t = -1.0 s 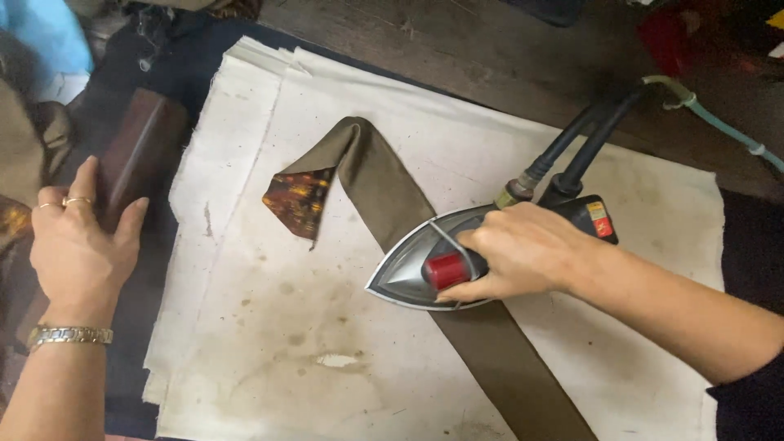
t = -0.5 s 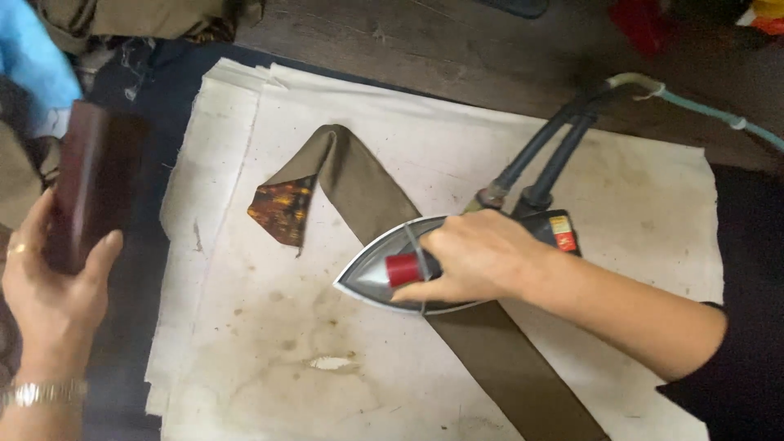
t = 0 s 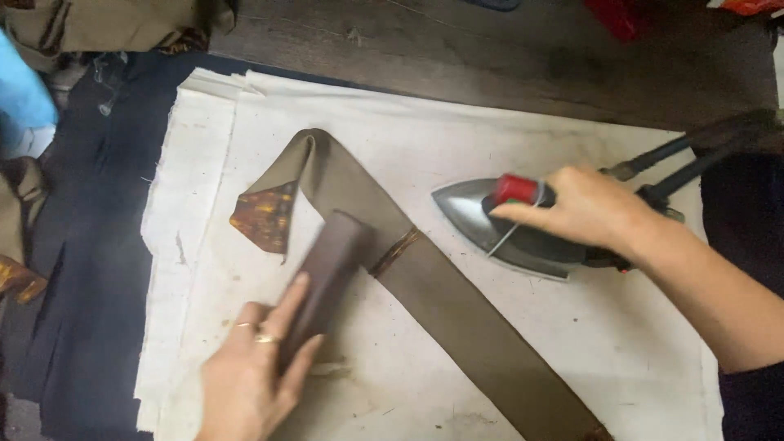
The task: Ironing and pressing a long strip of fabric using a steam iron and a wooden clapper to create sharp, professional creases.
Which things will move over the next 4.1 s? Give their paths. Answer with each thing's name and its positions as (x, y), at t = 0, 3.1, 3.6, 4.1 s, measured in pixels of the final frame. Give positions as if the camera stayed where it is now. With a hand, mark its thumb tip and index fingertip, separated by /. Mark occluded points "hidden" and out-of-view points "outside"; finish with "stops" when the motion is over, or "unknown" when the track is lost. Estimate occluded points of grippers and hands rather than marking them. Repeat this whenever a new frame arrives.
steam iron with red-tipped handle: (541, 228) outside stops
dark wooden clapper: (314, 298) (372, 211) (172, 198) (28, 323)
left hand: (316, 342)/(299, 279) (383, 242)/(404, 223) (226, 257)/(200, 197) (292, 364)/(249, 291)
right hand: (494, 217)/(560, 228) outside (585, 287)/(580, 283) (521, 428)/(509, 399)

